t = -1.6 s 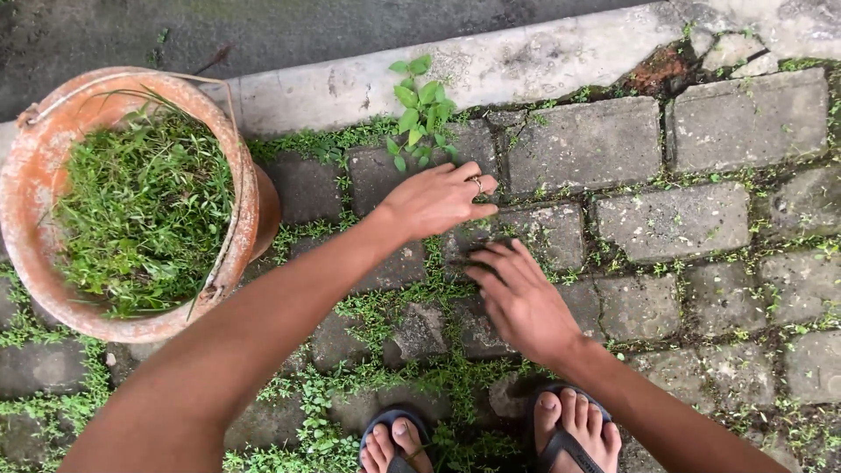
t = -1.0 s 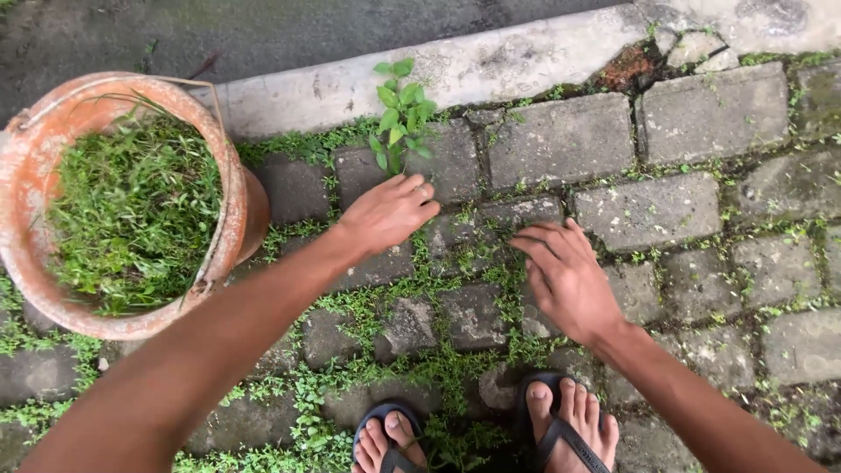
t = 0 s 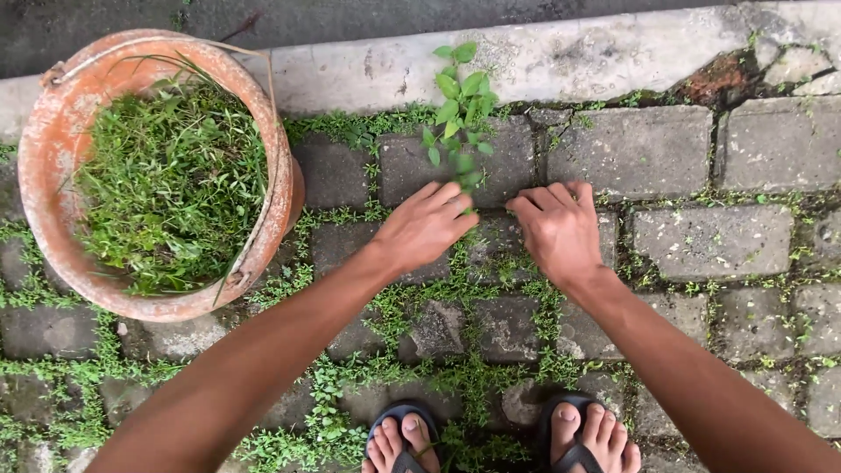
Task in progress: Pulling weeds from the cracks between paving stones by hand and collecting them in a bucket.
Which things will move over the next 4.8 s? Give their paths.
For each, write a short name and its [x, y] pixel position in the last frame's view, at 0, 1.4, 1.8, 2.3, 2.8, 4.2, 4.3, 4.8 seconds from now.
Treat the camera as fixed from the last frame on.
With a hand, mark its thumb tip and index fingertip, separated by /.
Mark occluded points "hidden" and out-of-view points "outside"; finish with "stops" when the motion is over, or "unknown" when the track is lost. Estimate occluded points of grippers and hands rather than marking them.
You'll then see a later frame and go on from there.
broad-leaved green weed: [461, 108] [461, 108] [461, 108] [461, 108] [461, 108] [461, 108] [461, 108] [452, 71]
left hand: [462, 221]/[465, 221] [442, 266]/[462, 250] [458, 238]/[455, 231] [444, 297]/[456, 283] [453, 265]/[457, 256] [522, 241]/[537, 214] [520, 249]/[553, 230] [474, 134]/[471, 94]
right hand: [522, 206]/[515, 210] [483, 250]/[474, 261] [492, 279]/[482, 268] [491, 261]/[481, 252] [491, 276]/[478, 259] [496, 319]/[491, 311] [514, 322]/[508, 311] [522, 165]/[521, 147]

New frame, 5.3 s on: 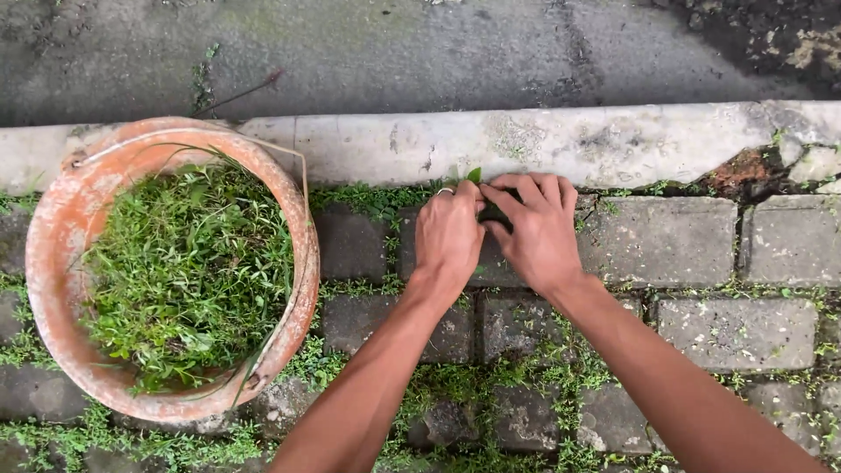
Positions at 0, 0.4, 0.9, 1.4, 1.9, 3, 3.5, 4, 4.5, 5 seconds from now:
broad-leaved green weed: [478, 194] [488, 237] [480, 310] [491, 344] stops
left hand: [482, 226]/[474, 214] [495, 227]/[495, 226] [480, 329]/[483, 307] [502, 211]/[508, 185] [491, 219]/[495, 223] [454, 207]/[457, 212] [427, 215]/[413, 183] [408, 206]/[407, 209] [421, 200]/[386, 199] [406, 203]/[401, 207]
right hand: [491, 225]/[485, 190] [476, 203]/[475, 195] [499, 313]/[498, 316] [575, 282]/[550, 265] [516, 204]/[546, 194] [488, 225]/[503, 197] [484, 292]/[481, 303] [495, 263]/[482, 258] [437, 200]/[448, 197] [440, 203]/[437, 199]

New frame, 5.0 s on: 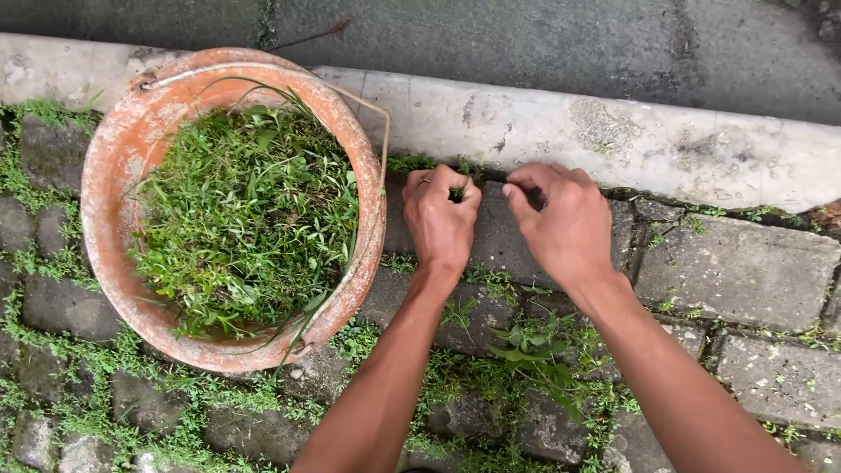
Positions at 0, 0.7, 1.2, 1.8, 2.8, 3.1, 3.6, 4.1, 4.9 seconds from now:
left hand: [468, 186]/[464, 189] [482, 252]/[482, 247] [473, 180]/[475, 177] [435, 184]/[408, 152] [448, 241]/[434, 193] [458, 207]/[457, 198] [463, 300]/[461, 281] [444, 255]/[441, 254] [475, 218]/[470, 221]
right hand: [512, 193]/[509, 187] [555, 328]/[523, 297] [539, 288]/[530, 254] [467, 215]/[454, 189] [567, 241]/[533, 217] [558, 255]/[530, 239] [469, 214]/[481, 210] [500, 256]/[499, 248] [505, 270]/[507, 276]

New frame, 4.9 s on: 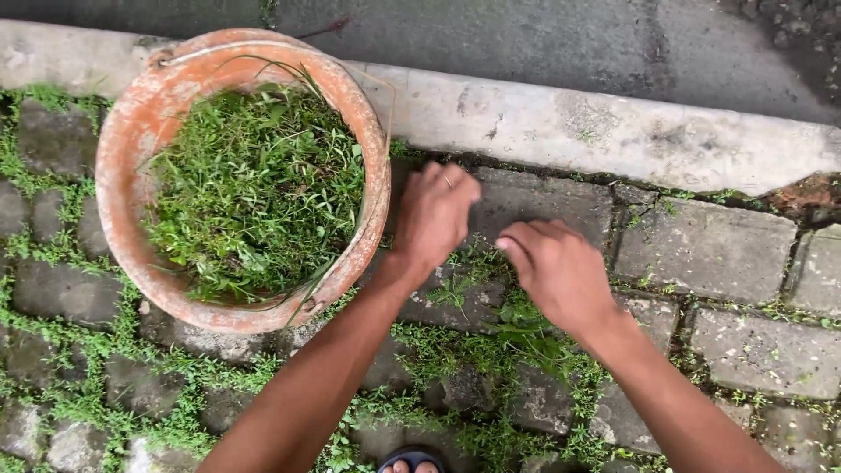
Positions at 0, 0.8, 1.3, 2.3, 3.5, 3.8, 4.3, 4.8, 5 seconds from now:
broad-leaved green weed: [528, 331] [528, 331] [528, 331] [528, 331] [528, 331] [528, 331] [519, 339] [562, 377] [548, 372]
left hand: [474, 197]/[469, 200] [442, 278]/[438, 242] [432, 275]/[421, 274] [467, 272]/[463, 272] [462, 332]/[479, 340] [423, 325]/[453, 323] [416, 344]/[421, 316] [536, 333]/[565, 297] [547, 331]/[571, 315]
right hand: [502, 244]/[504, 251] [496, 301]/[485, 271] [478, 272]/[475, 248] [561, 355]/[567, 328] [568, 392]/[556, 363] [478, 297]/[473, 262] [523, 310]/[525, 313] [602, 346]/[616, 308] [556, 397]/[552, 364]

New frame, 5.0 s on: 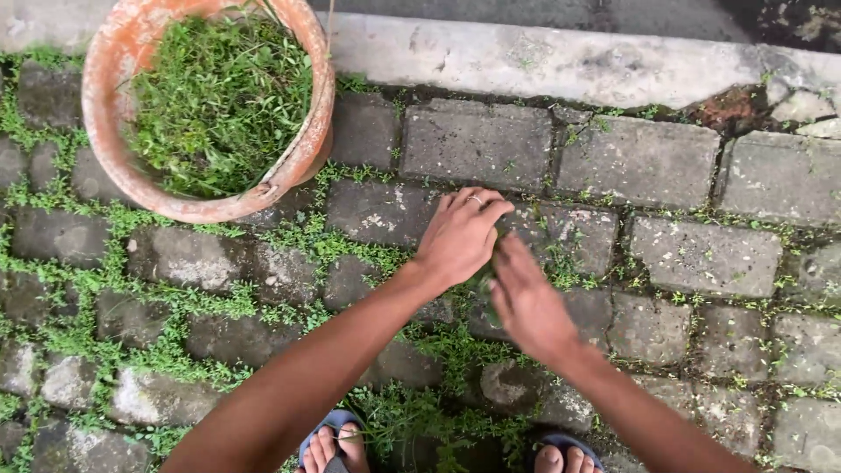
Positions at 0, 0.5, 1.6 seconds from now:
broad-leaved green weed: [493, 269] [510, 293] [479, 250]
left hand: [487, 227]/[509, 212] [545, 215]/[539, 206] [469, 280]/[451, 232]
right hand: [496, 283]/[493, 257] [582, 273]/[562, 253] [496, 290]/[515, 242]

